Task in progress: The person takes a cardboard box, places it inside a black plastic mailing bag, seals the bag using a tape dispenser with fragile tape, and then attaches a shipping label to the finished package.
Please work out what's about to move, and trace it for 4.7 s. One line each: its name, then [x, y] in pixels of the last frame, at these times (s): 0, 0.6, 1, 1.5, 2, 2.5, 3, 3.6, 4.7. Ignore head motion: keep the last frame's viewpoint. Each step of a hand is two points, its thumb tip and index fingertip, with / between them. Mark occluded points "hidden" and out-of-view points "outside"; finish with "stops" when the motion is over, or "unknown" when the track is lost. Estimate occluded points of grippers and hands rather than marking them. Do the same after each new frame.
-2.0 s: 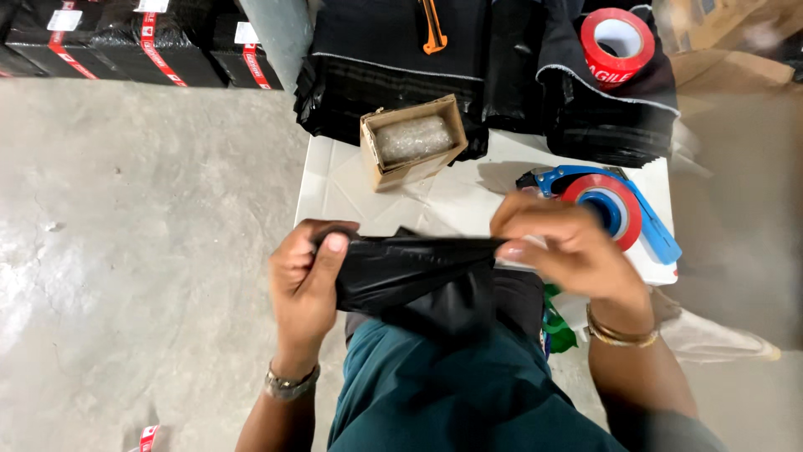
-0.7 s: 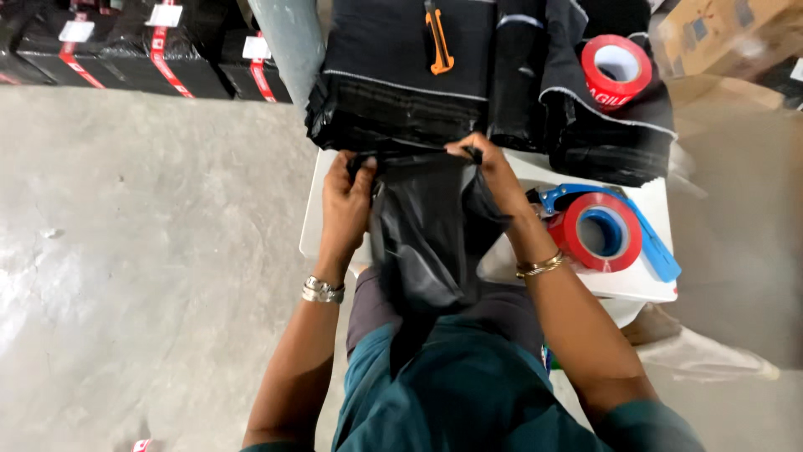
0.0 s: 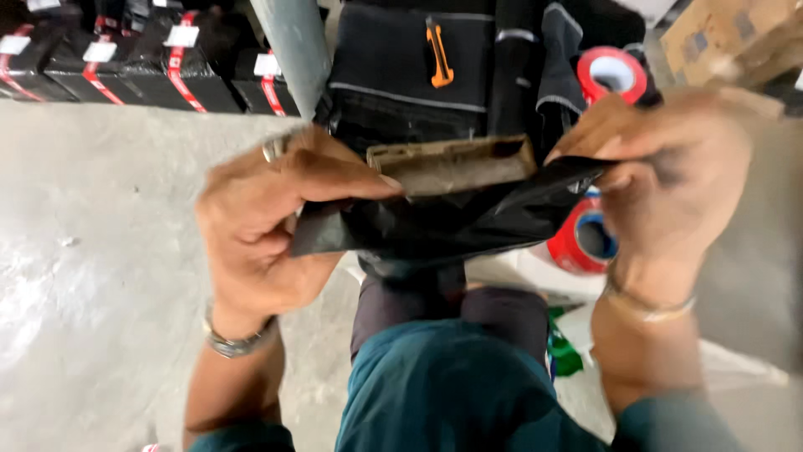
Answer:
black plastic mailing bag: [445, 220] [460, 167] [474, 137] [427, 118] [409, 163] [414, 181] [416, 194] [424, 198] [429, 214]
left hand: [355, 187]/[370, 167] [349, 100]/[365, 82] [293, 37]/[272, 49] [243, 55]/[242, 66] [382, 266]/[371, 266] [390, 283]/[382, 257] [411, 297]/[368, 252] [392, 314]/[374, 258] [388, 328]/[364, 277]
right hand: [602, 143]/[607, 135] [625, 86]/[653, 79] [605, 133]/[629, 125] [590, 125]/[606, 113] [481, 260]/[485, 252] [424, 310]/[411, 282] [443, 280]/[453, 277] [442, 275]/[443, 265] [507, 291]/[520, 256]

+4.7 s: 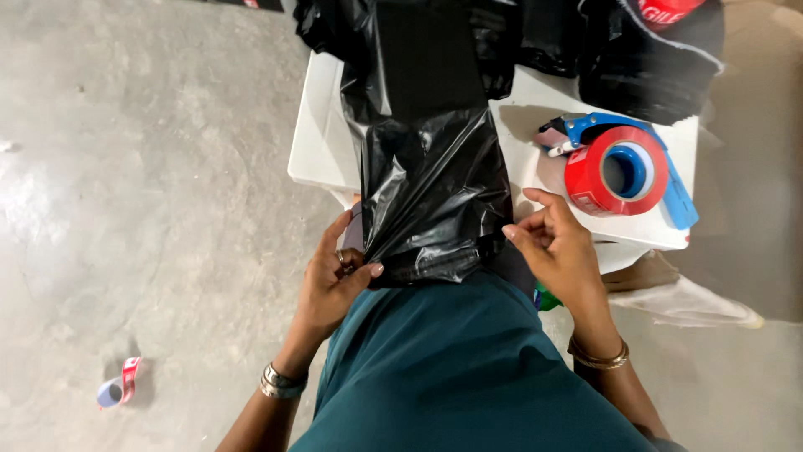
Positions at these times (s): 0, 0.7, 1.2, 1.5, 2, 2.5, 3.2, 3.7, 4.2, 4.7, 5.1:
black plastic mailing bag: [427, 141] [420, 149] [421, 156] [418, 155] [411, 150] [420, 167] [416, 163] [402, 150] [396, 146] [376, 150] [387, 154]
left hand: [376, 267]/[350, 211] [360, 266]/[341, 222] [363, 273]/[350, 234] [353, 275]/[347, 236] [344, 281]/[340, 234] [348, 285]/[345, 239] [349, 219]/[388, 200] [330, 206]/[337, 213] [319, 149]/[318, 195] [317, 148]/[312, 176] [331, 100]/[317, 52]
right hand: [507, 231]/[524, 194] [517, 233]/[521, 207] [494, 223]/[497, 210] [382, 278]/[381, 269] [367, 297]/[373, 289] [528, 262]/[534, 231] [500, 225]/[446, 195] [509, 138]/[503, 143] [477, 83]/[492, 73] [382, 142]/[393, 75] [404, 141]/[411, 77]

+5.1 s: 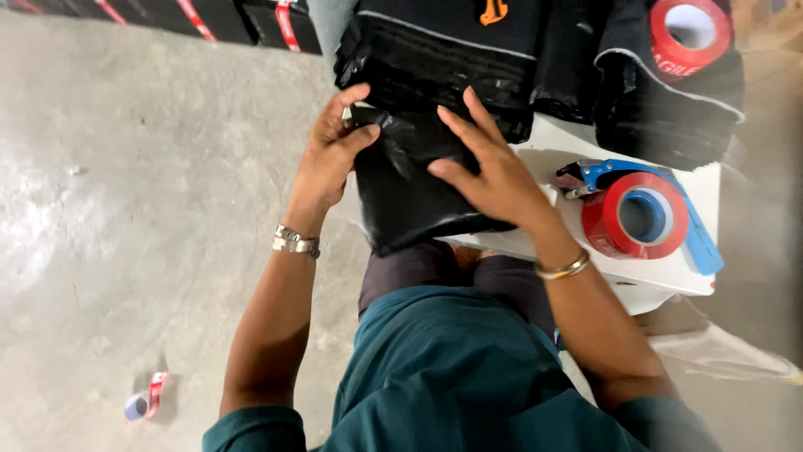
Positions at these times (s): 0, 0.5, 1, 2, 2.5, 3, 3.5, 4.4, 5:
black plastic mailing bag: [424, 180] [474, 156] [467, 140] [472, 144] [474, 148] [471, 160] [465, 159] [474, 170] [468, 170]
left hand: [378, 128]/[369, 85] [406, 111]/[419, 93] [392, 100]/[379, 95] [396, 107]/[387, 102] [405, 150]/[384, 97] [436, 162]/[428, 141] [423, 125]/[401, 133] [463, 210]/[476, 124] [437, 201]/[431, 115]
right hand: [441, 169]/[452, 112] [527, 178]/[546, 131] [584, 115]/[576, 101] [568, 132]/[570, 117] [572, 159]/[595, 114] [493, 176]/[509, 139] [508, 134]/[525, 137] [539, 114]/[560, 91] [490, 219]/[497, 146]

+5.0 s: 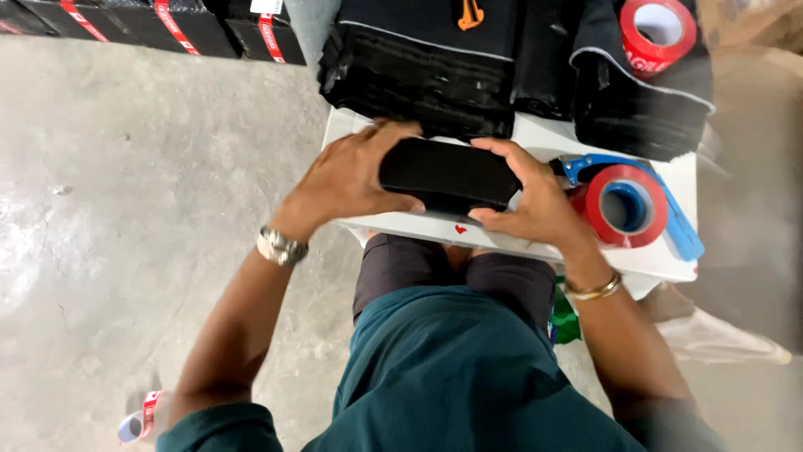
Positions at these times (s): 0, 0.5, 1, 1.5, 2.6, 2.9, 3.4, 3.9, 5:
black plastic mailing bag: [449, 173] [423, 124] [420, 139] [419, 141] [378, 184] [359, 128] [408, 103] [521, 124] [417, 154]
blue tape dispenser with red fragile tape: [615, 201] [615, 201] [612, 186] [609, 155] [375, 176] [559, 234] [551, 228] [539, 224] [628, 188]
left hand: [420, 206]/[408, 122] [439, 211]/[372, 145] [423, 204]/[371, 149] [426, 202]/[371, 154] [405, 206]/[349, 158] [350, 165]/[313, 144] [329, 151]/[357, 136] [384, 144]/[414, 128] [386, 213]/[353, 151]
right hand: [475, 219]/[476, 147] [431, 246]/[452, 169] [645, 195]/[670, 157] [630, 150]/[678, 94] [442, 187]/[425, 117] [588, 276]/[607, 199] [566, 260]/[566, 208] [526, 226]/[533, 188] [501, 206]/[522, 157]

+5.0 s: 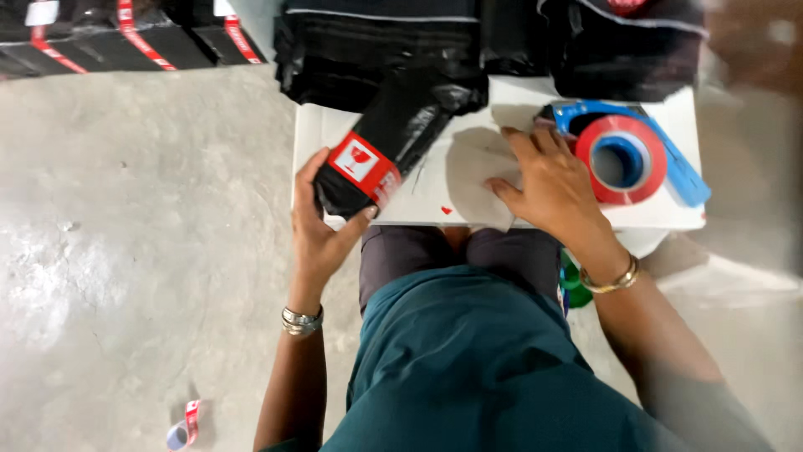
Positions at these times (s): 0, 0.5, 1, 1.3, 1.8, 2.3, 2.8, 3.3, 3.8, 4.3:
white shipping label: [483, 182] [489, 153] [488, 160] [509, 138] [506, 126] [505, 133] [504, 132] [505, 133] [568, 141] [528, 203]
left hand: [369, 209]/[323, 151] [374, 229]/[293, 164] [476, 196]/[485, 188] [502, 190]/[514, 193] [512, 207]/[504, 182] [503, 198]/[487, 172] [500, 196]/[484, 171] [498, 195]/[483, 172] [503, 221]/[504, 200] [455, 192]/[464, 205]
right hand: [488, 182]/[502, 127] [542, 161]/[542, 163] [554, 211]/[553, 220] [541, 229]/[556, 206] [519, 221]/[523, 209] [508, 221]/[506, 216] [504, 221]/[501, 213] [502, 219]/[499, 211] [509, 222]/[511, 211] [683, 191]/[687, 190]

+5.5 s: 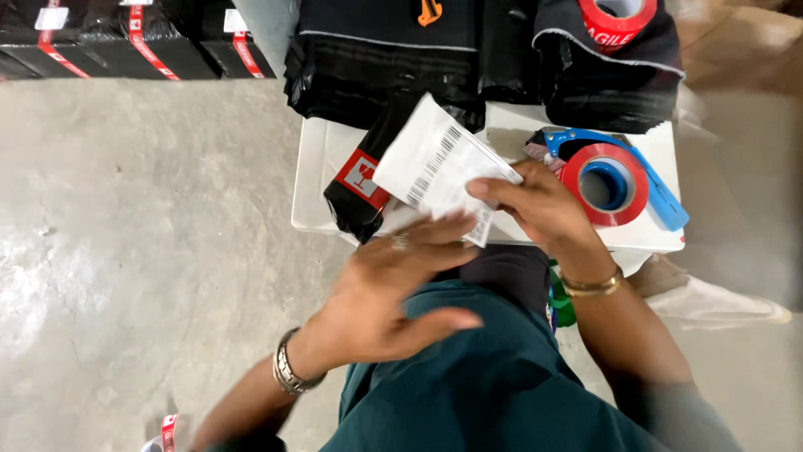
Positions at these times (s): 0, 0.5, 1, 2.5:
black plastic mailing bag: [374, 169] [384, 168] [384, 192] [370, 162]
white shipping label: [442, 169] [437, 182] [401, 169] [363, 156]
left hand: [451, 312]/[454, 246] [420, 238]/[428, 127] [378, 216]/[355, 131] [379, 214]/[323, 168]
right hand: [483, 189]/[473, 184] [451, 198]/[446, 194] [420, 207]/[422, 176] [410, 131]/[389, 136]

